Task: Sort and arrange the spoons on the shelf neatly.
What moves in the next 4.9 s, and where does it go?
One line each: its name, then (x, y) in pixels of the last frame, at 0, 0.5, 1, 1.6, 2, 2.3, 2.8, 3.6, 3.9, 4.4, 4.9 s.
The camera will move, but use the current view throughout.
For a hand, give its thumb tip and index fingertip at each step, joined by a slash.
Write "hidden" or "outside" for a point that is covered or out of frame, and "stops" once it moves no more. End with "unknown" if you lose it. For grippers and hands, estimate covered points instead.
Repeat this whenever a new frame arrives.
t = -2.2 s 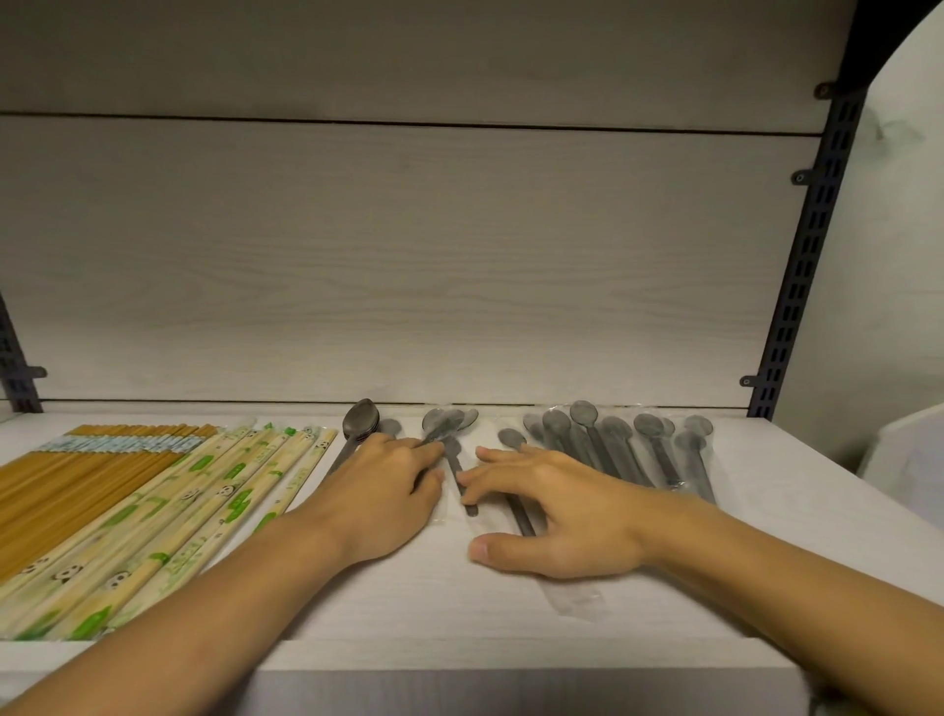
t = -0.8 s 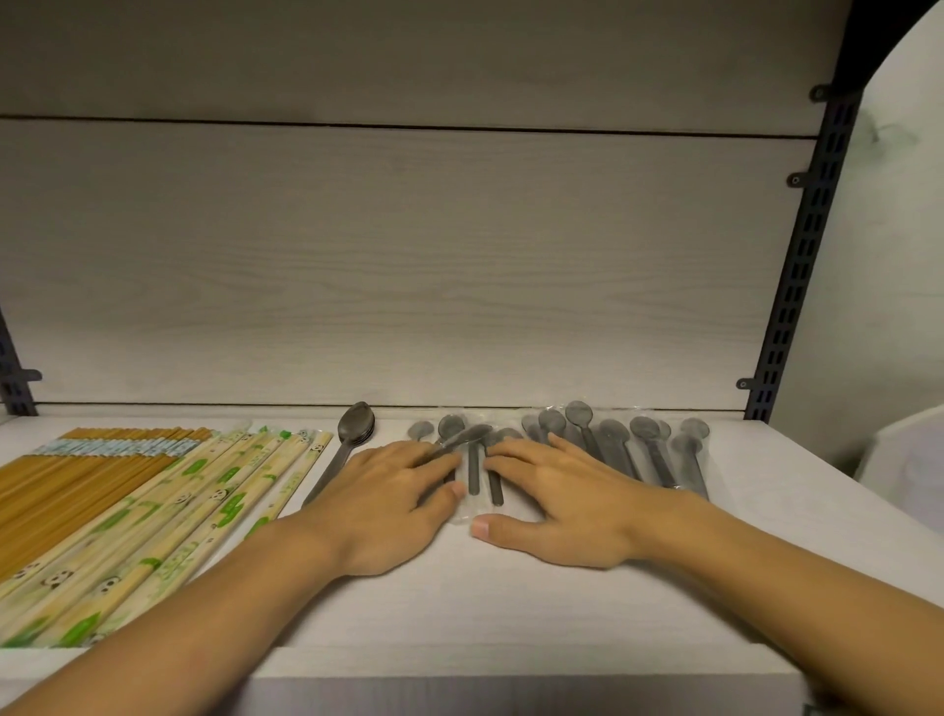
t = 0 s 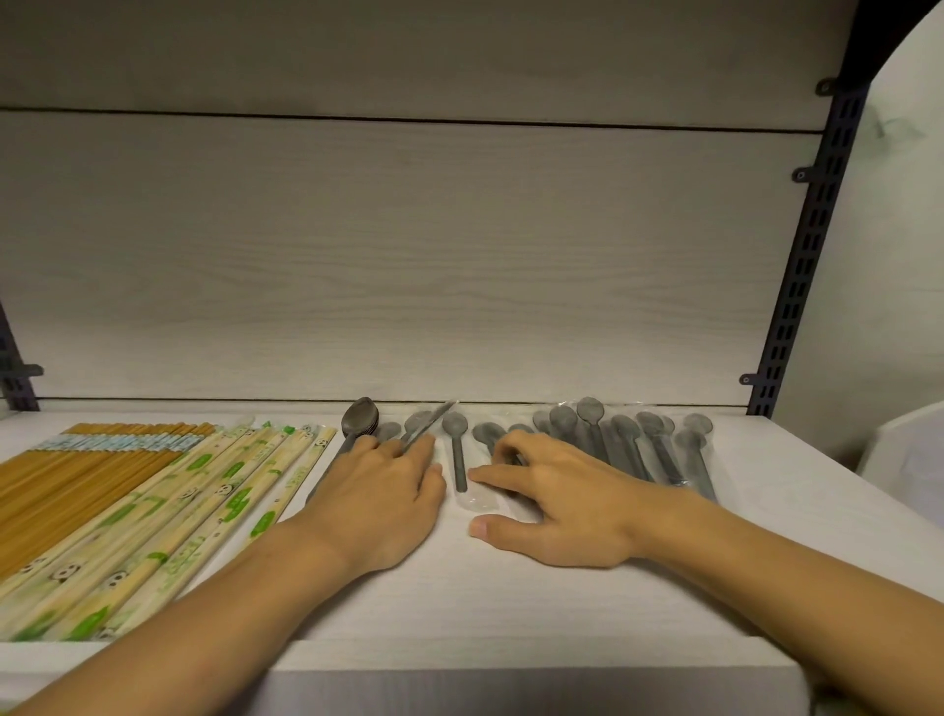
wrapped gray plastic spoon: (457, 450) (450, 436) (446, 447) (453, 425) stops
wrapped gray plastic spoon: (490, 441) (487, 431) (481, 441) (480, 456) (482, 458) (473, 442) (465, 435) (465, 435) (465, 435) hidden hidden
wrapped gray plastic spoon: hidden hidden hidden (499, 459) (497, 457) (498, 448) (489, 442) (486, 441) (485, 438) (485, 438) hidden
wrapped gray plastic spoon: (521, 434) (521, 432) (520, 432) (526, 462) (527, 460) (521, 433) (512, 456) (510, 455) (512, 461) (518, 441) (525, 437)
left hand: (439, 461)/(436, 439) (443, 445)/(447, 443) (435, 444)/(425, 418) (462, 457)/(467, 445) (479, 478)/(494, 461) (481, 484)/(478, 483) (490, 481)/(512, 453) (497, 498)/(505, 487) (495, 497)/(498, 486) (550, 508)/(538, 486) (600, 490)/(603, 482)
right hand: (474, 523)/(471, 489) (461, 517)/(441, 455) (468, 516)/(457, 465) (480, 504)/(479, 469) (516, 511)/(497, 474) (513, 476)/(521, 481) (520, 506)/(507, 476) (522, 468)/(504, 456) (548, 479)/(521, 442) (587, 512)/(588, 470) (615, 512)/(603, 503)

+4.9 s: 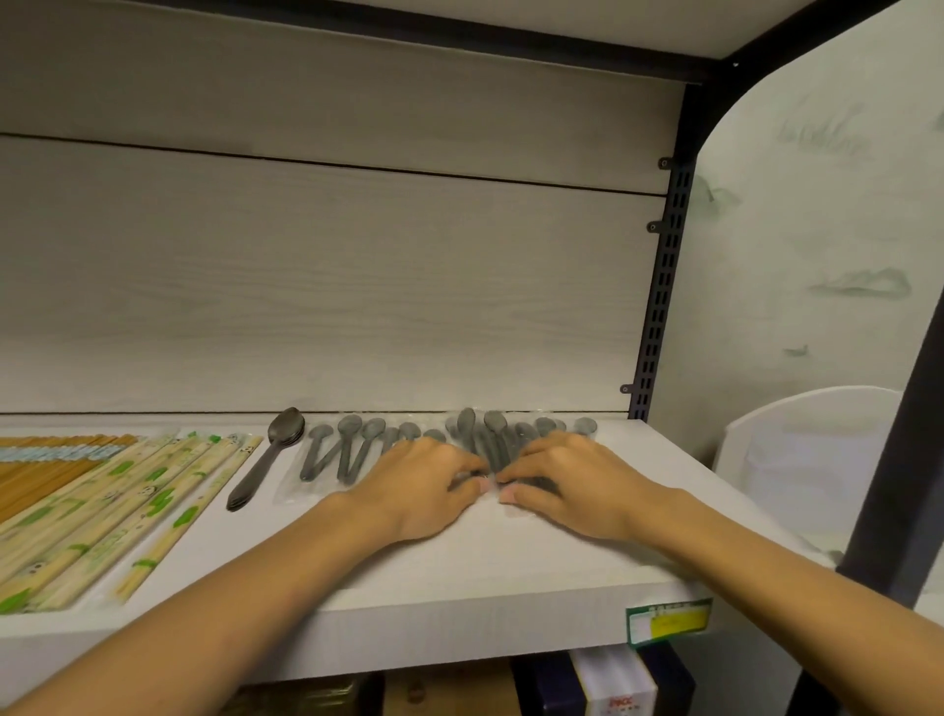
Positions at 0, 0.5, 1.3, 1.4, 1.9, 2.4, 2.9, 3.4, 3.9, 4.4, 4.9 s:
wrapped gray plastic spoon: (468, 433) (470, 448) (399, 427) (399, 427) (410, 430) (410, 430) (410, 430) hidden hidden hidden hidden
wrapped gray plastic spoon: hidden hidden hidden hidden hidden (463, 450) (461, 446) (463, 452) (455, 437) (448, 397) (423, 432)
wrapped gray plastic spoon: hidden hidden hidden hidden hidden (490, 452) (490, 452) (489, 443) (485, 441) (485, 447) (471, 440)
left hand: (490, 476)/(497, 472) (439, 453)/(445, 458) (360, 482)/(364, 481) (363, 483)/(371, 481) (384, 483)/(388, 486) (462, 495)/(477, 465) (496, 499)/(488, 480) (472, 478)/(472, 480) (473, 470)/(463, 474) (446, 445)/(457, 440) (469, 497)/(469, 479)
right hand: (498, 490)/(494, 488) (501, 470)/(495, 470) (386, 486)/(387, 455) (375, 496)/(381, 466) (404, 497)/(400, 457) (506, 504)/(497, 460) (516, 501)/(508, 477) (491, 496)/(484, 474) (497, 474)/(508, 483) (483, 480)/(484, 466) (469, 478)/(469, 473)

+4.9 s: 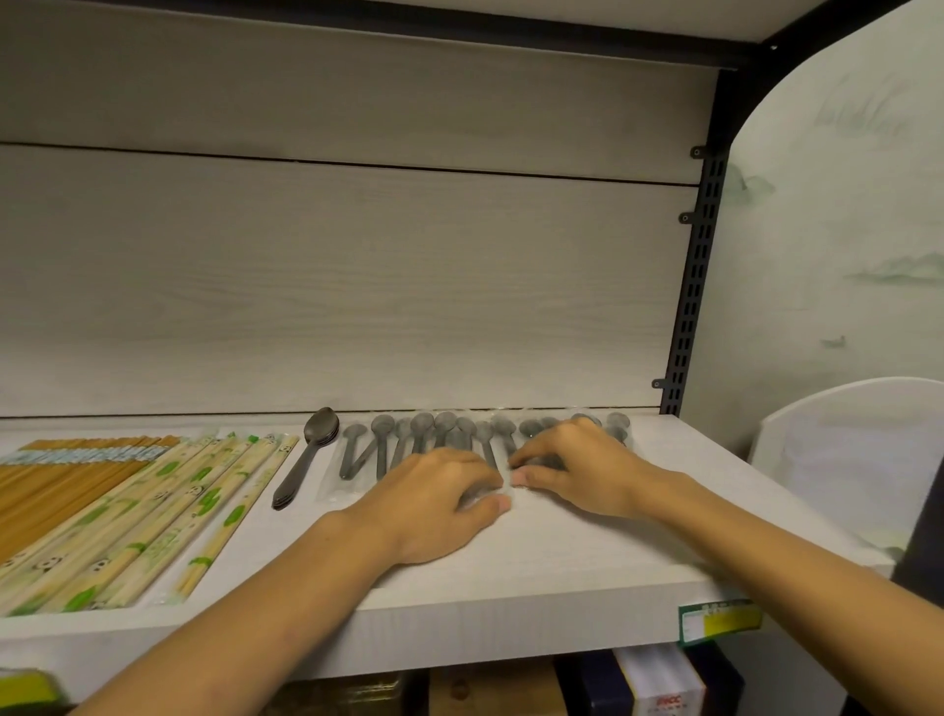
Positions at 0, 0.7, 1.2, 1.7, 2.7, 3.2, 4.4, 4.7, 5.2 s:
wrapped gray plastic spoon: (507, 437) (489, 444) (513, 439) hidden hidden hidden hidden hidden hidden
wrapped gray plastic spoon: hidden hidden (593, 433) (541, 425) (563, 434) (553, 431) (545, 433) (545, 433) (556, 426)
left hand: (510, 495)/(507, 477) (496, 486)/(491, 450) (526, 492)/(521, 465) (557, 500)/(554, 464) (573, 475)/(575, 463) (564, 473)/(553, 469) (575, 483)/(566, 470) (561, 474)/(550, 475) (574, 481)/(560, 471)
right hand: (508, 475)/(506, 470) (493, 463)/(483, 426) (573, 498)/(568, 477) (550, 431)/(547, 430) (587, 480)/(589, 480) (565, 489)/(559, 467) (605, 503)/(582, 464) (595, 484)/(584, 471) (566, 473)/(556, 466)

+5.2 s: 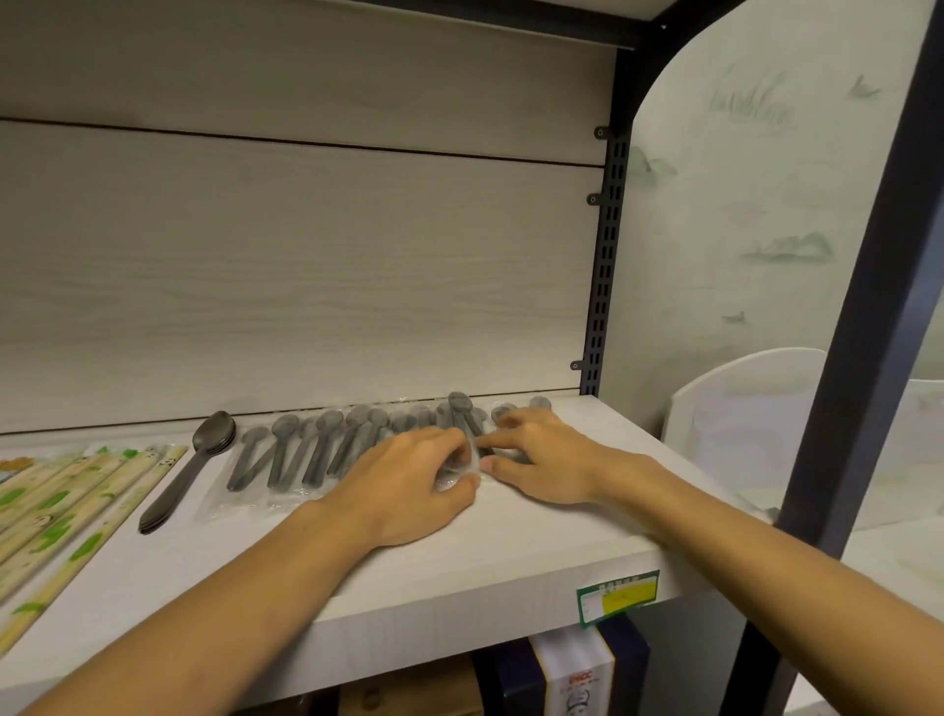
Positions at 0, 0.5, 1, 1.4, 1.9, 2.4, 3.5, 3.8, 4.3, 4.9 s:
wrapped gray plastic spoon: (540, 404) (540, 404) (540, 404) (540, 404) (537, 416) (563, 409) (538, 407) (541, 422) stops
left hand: (482, 471)/(470, 461) (508, 471)/(511, 438) (492, 443)/(497, 448) (511, 468)/(514, 454) (543, 482)/(560, 446) (549, 472)/(545, 461) (537, 470)/(533, 445) (537, 471)/(532, 454) (536, 469)/(533, 454) (532, 464)/(521, 457)
right hand: (478, 463)/(472, 456) (527, 479)/(507, 443) (502, 451)/(498, 453) (521, 432)/(525, 446) (550, 430)/(535, 409) (550, 429)/(535, 419) (549, 432)/(522, 431) (549, 426)/(529, 407) (549, 430)/(537, 406) (546, 438)/(529, 424)

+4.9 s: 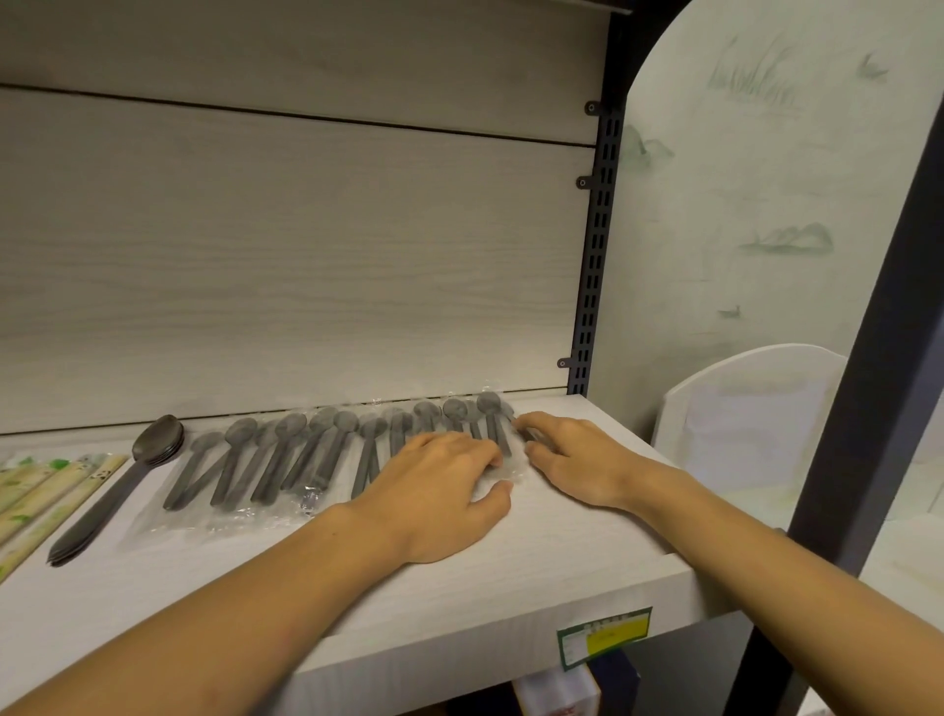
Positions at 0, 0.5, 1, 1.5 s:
wrapped gray plastic spoon: (522, 425) (524, 421) (510, 418) (501, 415)
left hand: (511, 476)/(499, 467) (510, 476)/(494, 453) (458, 486)/(449, 450) (397, 535)/(391, 473)
right hand: (528, 444)/(511, 428) (511, 443)/(491, 434) (501, 439)/(487, 418) (471, 478)/(460, 464)

